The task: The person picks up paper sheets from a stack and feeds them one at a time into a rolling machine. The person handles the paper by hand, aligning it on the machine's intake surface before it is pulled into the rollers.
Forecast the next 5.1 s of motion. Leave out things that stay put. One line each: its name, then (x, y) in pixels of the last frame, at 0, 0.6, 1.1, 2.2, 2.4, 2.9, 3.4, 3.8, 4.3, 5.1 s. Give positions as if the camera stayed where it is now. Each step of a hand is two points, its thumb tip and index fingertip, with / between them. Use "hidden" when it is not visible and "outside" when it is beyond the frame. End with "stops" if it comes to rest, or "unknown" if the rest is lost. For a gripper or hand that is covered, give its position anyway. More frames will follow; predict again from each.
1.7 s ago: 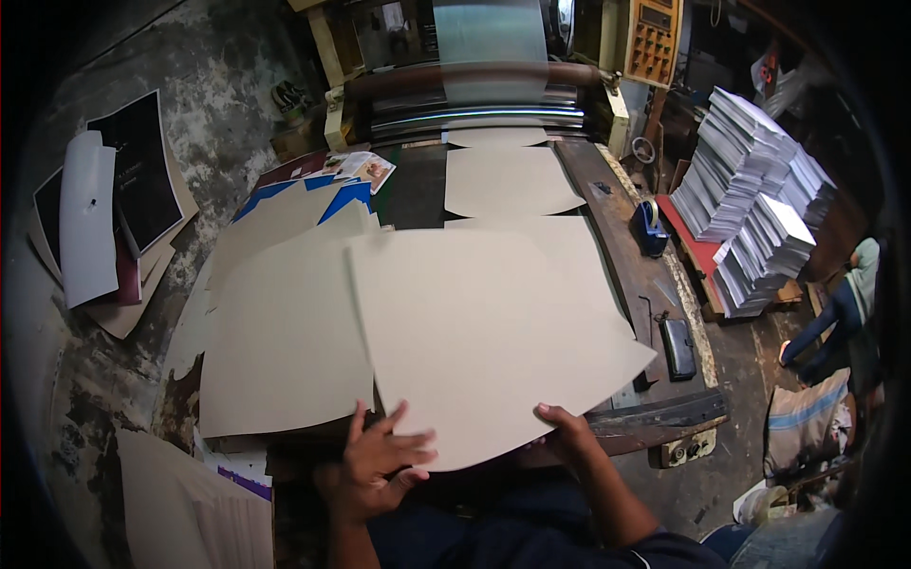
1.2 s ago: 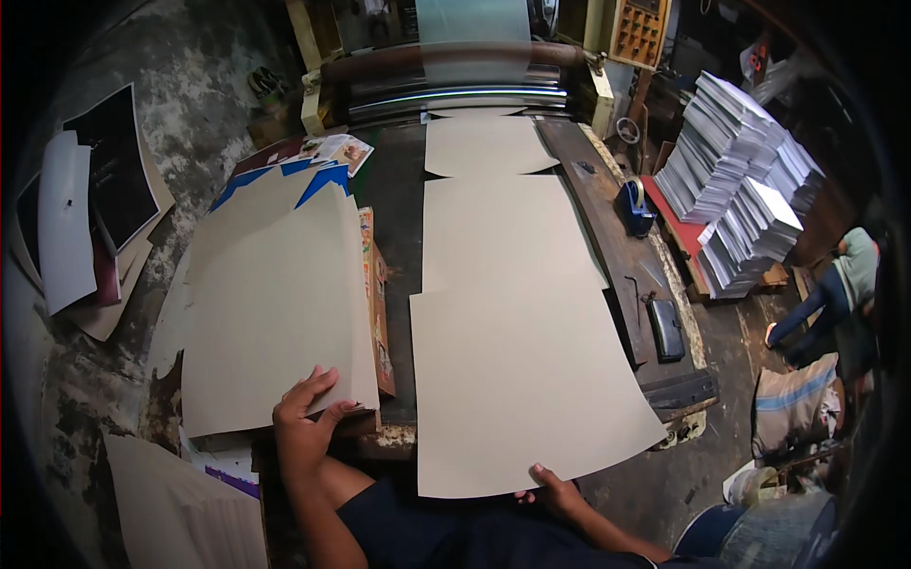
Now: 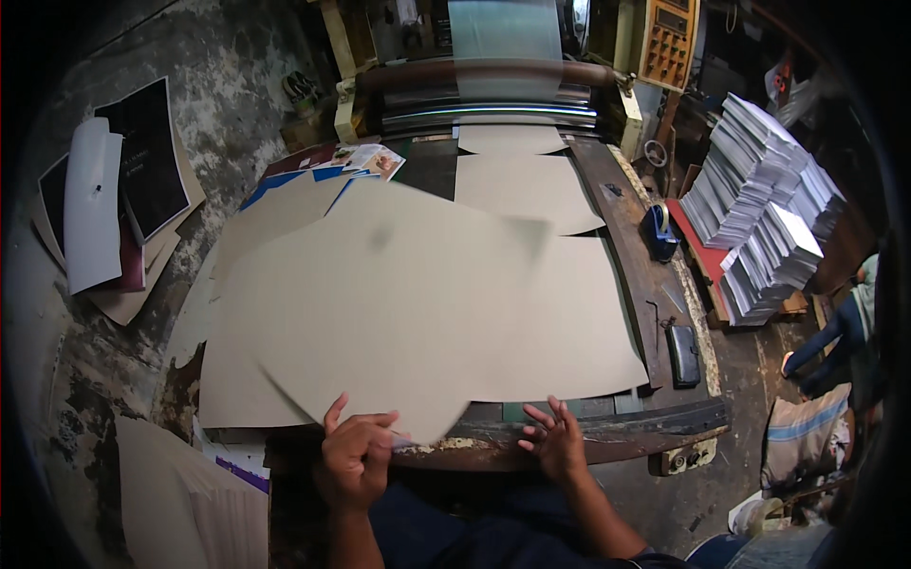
beige paper sheet: (399, 306) (541, 403) (554, 406) (516, 258) stops
beige paper sheet: hidden (299, 318) (299, 318) (533, 373) (541, 386) (530, 390) (543, 394) (546, 347) (500, 144) (500, 144)
beige paper sheet: hidden hidden hidden (294, 327) (294, 327) (299, 328) (314, 319) (304, 312) (373, 301) (538, 409)
left hand: (389, 433)/(394, 436) (388, 426)/(363, 389) (358, 399)/(353, 386) (426, 458)/(417, 437) (382, 410)/(352, 382) (338, 375)/(326, 371) (356, 407)/(327, 392) (322, 404)/(327, 404) (354, 429)/(364, 432) (350, 413)/(341, 395)
right hand: (567, 404)/(545, 400) (549, 469)/(533, 481) (550, 484)/(528, 493) (572, 431)/(558, 439) (561, 457)/(547, 467) (555, 470)/(542, 479) (552, 470)/(532, 476) (559, 409)/(535, 418) (556, 388)/(532, 388) (536, 485)/(519, 488)

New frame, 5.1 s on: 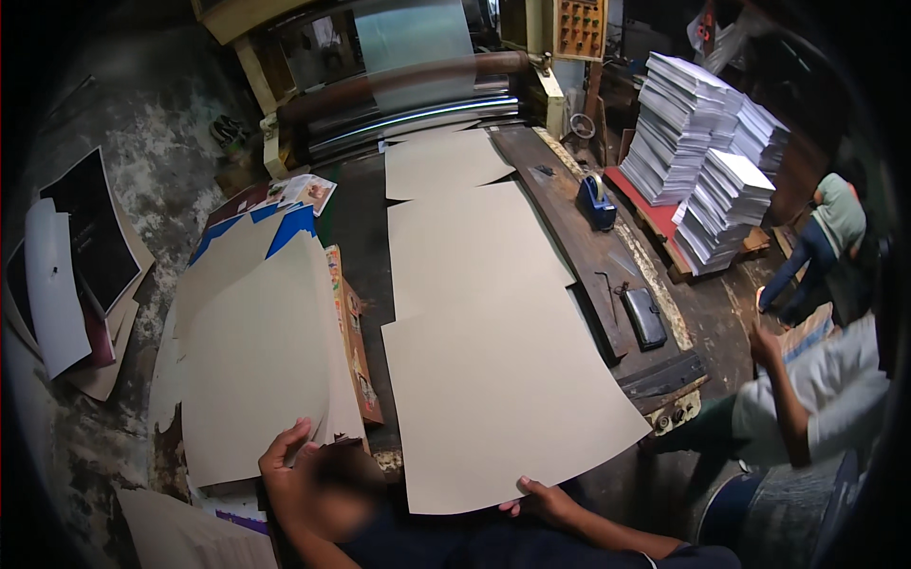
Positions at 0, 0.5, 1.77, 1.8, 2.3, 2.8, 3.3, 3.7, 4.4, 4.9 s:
beige paper sheet: (501, 403) (504, 367) (453, 236) stops
beige paper sheet: (256, 363) (258, 359) (501, 388) (503, 390) (496, 382) (475, 344) (414, 168) stops
beige paper sheet: hidden hidden (254, 366) (254, 366) (254, 366) (254, 366) (299, 343) (505, 368) (509, 377) (496, 332)
beige paper sheet: hidden hidden hidden hidden hidden hidden hidden (245, 370) (249, 359) (255, 354)
left hand: (318, 443)/(308, 428) (291, 430)/(305, 440) (344, 450)/(319, 421) (341, 449)/(318, 422) (329, 439)/(319, 425) (318, 421)/(323, 415) (322, 460)/(337, 469) (377, 478)/(359, 458) (296, 428)/(306, 433) (289, 443)/(305, 451)
right hand: (522, 476)/(506, 482) (515, 441)/(495, 451) (524, 453)/(512, 462) (526, 458)/(513, 467) (537, 457)/(518, 465) (554, 407)/(528, 412) (539, 401)/(520, 387) (525, 438)/(516, 443) (529, 450)/(511, 457) (524, 408)/(509, 411)

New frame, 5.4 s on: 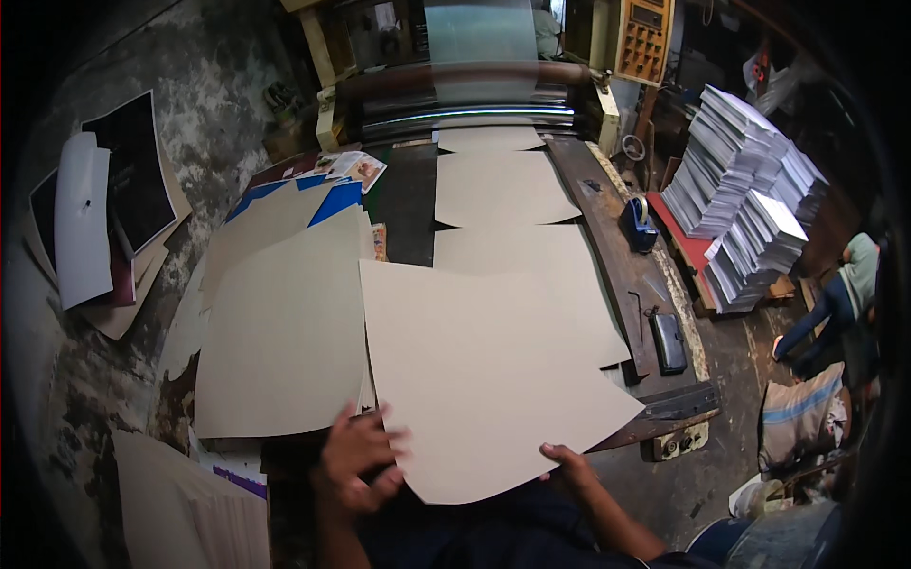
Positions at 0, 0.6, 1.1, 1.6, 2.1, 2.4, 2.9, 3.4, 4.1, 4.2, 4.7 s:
beige paper sheet: (491, 377) (541, 421) (533, 374) (506, 238) stops
beige paper sheet: (280, 330) (280, 330) (276, 335) (335, 348) (495, 383) (520, 400) (529, 411) (534, 352) (493, 139) stops
bundle of beige paper sheets: hidden hidden hidden hidden (185, 524) (185, 524) (185, 524) (181, 499) (211, 568) outside (235, 480)
left hand: (402, 467)/(396, 453) (341, 406)/(338, 401) (316, 388)/(329, 405) (412, 449)/(412, 448) (252, 506)/(199, 491) (223, 521)/(171, 496) (201, 518)/(171, 487) (195, 492)/(184, 493) outside outside outside
right hand: (547, 446)/(535, 447) (551, 501)/(535, 510) (560, 450)/(541, 456) (587, 421)/(568, 409) (569, 442)/(557, 445) (560, 475)/(546, 480) (548, 486)/(527, 495) (549, 417)/(529, 426) (252, 542)/(257, 538) (246, 560)/(242, 548) (259, 461)/(252, 446)

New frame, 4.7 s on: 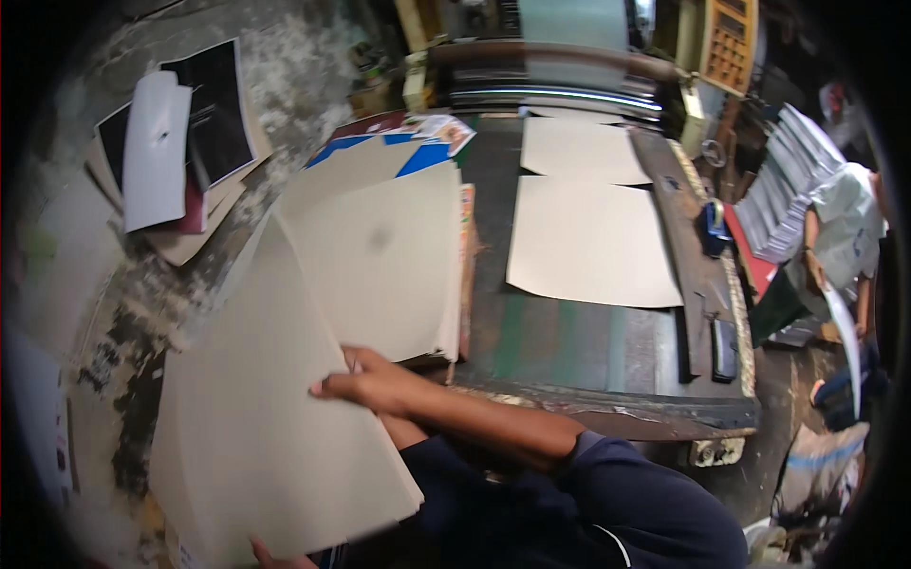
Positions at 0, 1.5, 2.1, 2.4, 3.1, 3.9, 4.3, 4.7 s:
bundle of beige paper sheets: (285, 405) hidden (365, 256) stops
beige paper sheet: hidden (423, 197) (586, 271) (593, 229) (585, 132) stops
beige paper sheet: hidden hidden (376, 240) (379, 234) (433, 204) (593, 266) (597, 186) (597, 186)
beige paper sheet: hidden hidden hidden hidden hidden (384, 234) (419, 216) (560, 300)
left hand: (250, 535)/(249, 518) (380, 372)/(372, 368) (430, 352)/(425, 312) (394, 328)/(396, 322) (442, 349)/(442, 352) (401, 344)/(396, 339) (417, 349)/(424, 349) (453, 382)/(428, 332)
right hand: (320, 385)/(314, 371) (560, 263)/(531, 274) (561, 326)/(554, 333) (570, 266)/(563, 273) (575, 249)/(545, 258) (578, 324)/(567, 329) (587, 287)/(569, 287) (574, 388)/(560, 397)

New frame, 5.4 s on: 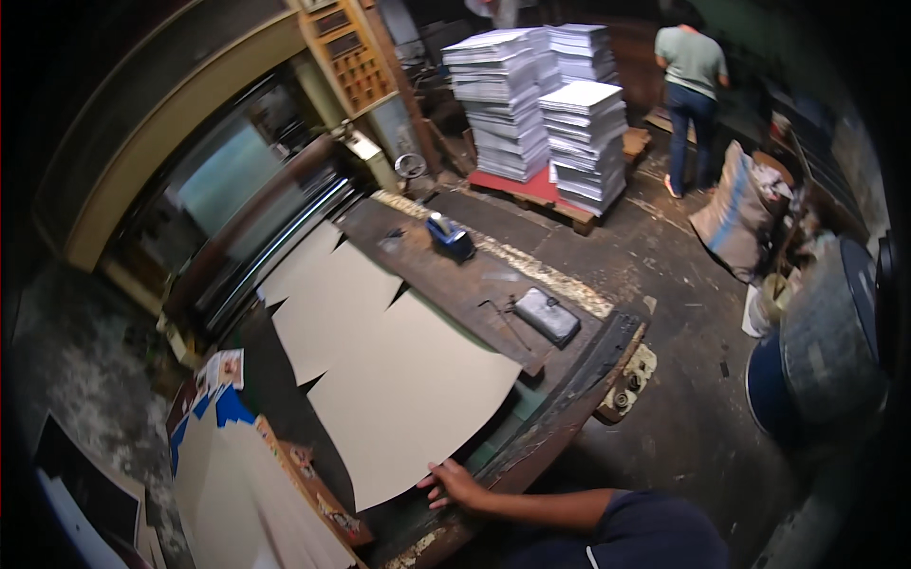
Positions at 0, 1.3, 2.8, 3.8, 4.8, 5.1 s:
beige paper sheet: (406, 398) (335, 360) (335, 360) (335, 360) hidden hidden
beige paper sheet: (239, 498) (444, 464) (351, 387) (351, 387) hidden hidden
beige paper sheet: hidden (250, 543) (249, 531) (422, 436) (400, 339) (359, 326)
beige paper sheet: hidden hidden hidden (232, 548) outside outside
left hand: outside outside outside/(306, 568) outside/(313, 566) (305, 558)/(273, 546) outside
right hand: (429, 464)/(426, 466) (504, 519)/(503, 534) (657, 351)/(659, 364) (458, 494)/(464, 501) (430, 384)/(431, 392) (436, 400)/(427, 406)

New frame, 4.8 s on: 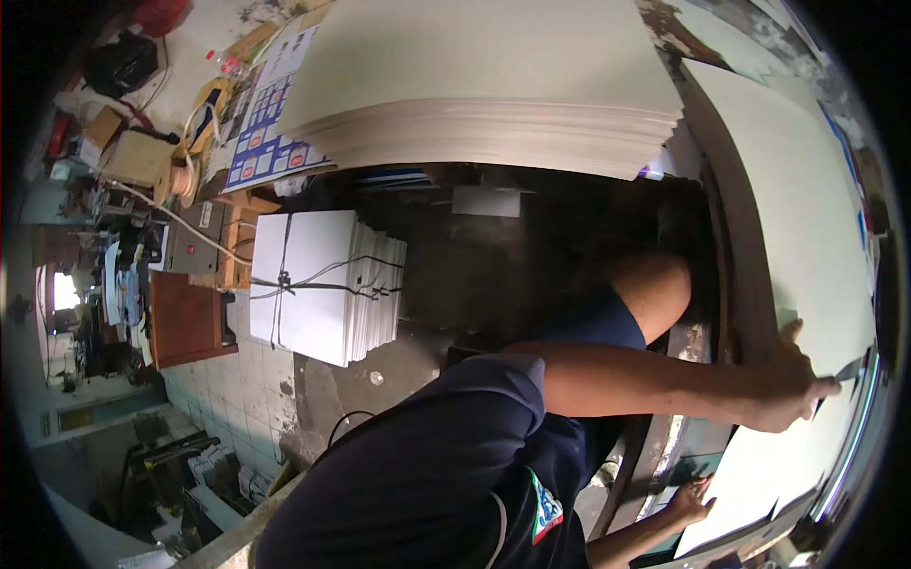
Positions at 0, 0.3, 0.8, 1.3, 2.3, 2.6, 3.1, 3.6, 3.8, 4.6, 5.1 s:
beige paper sheet: (747, 477) (782, 467) (782, 467) (782, 467) (782, 467) (782, 467) (782, 467) (782, 467) (782, 467) hidden hidden
beige paper sheet: (797, 213) (833, 246) (781, 508) (730, 522) (798, 558) stops
beige paper sheet: hidden hidden (868, 369) (864, 396) (768, 530) (719, 541) (726, 565) (746, 551) (786, 551) stops
beige paper sheet: hidden hidden hidden hidden (856, 337) (856, 337) (857, 342) (860, 333) hidden (676, 506) (675, 513)
left hand: (797, 408)/(827, 389) (846, 386)/(859, 346) (726, 504)/(758, 494) (788, 396)/(790, 370) (737, 485)/(756, 464) (765, 395)/(794, 371) (808, 360)/(805, 340) (817, 338)/(796, 335) (826, 366)/(803, 363) (773, 405)/(793, 377) (812, 371)/(806, 357)
right hand: (715, 496)/(712, 479) (708, 518)/(714, 496) (691, 518)/(683, 502) (654, 479)/(645, 458) (671, 523)/(667, 510) (608, 498)/(597, 478) (614, 501)/(608, 475) (649, 501)/(650, 480) (647, 510)/(650, 492) (603, 501)/(596, 483) (595, 507)/(590, 484)

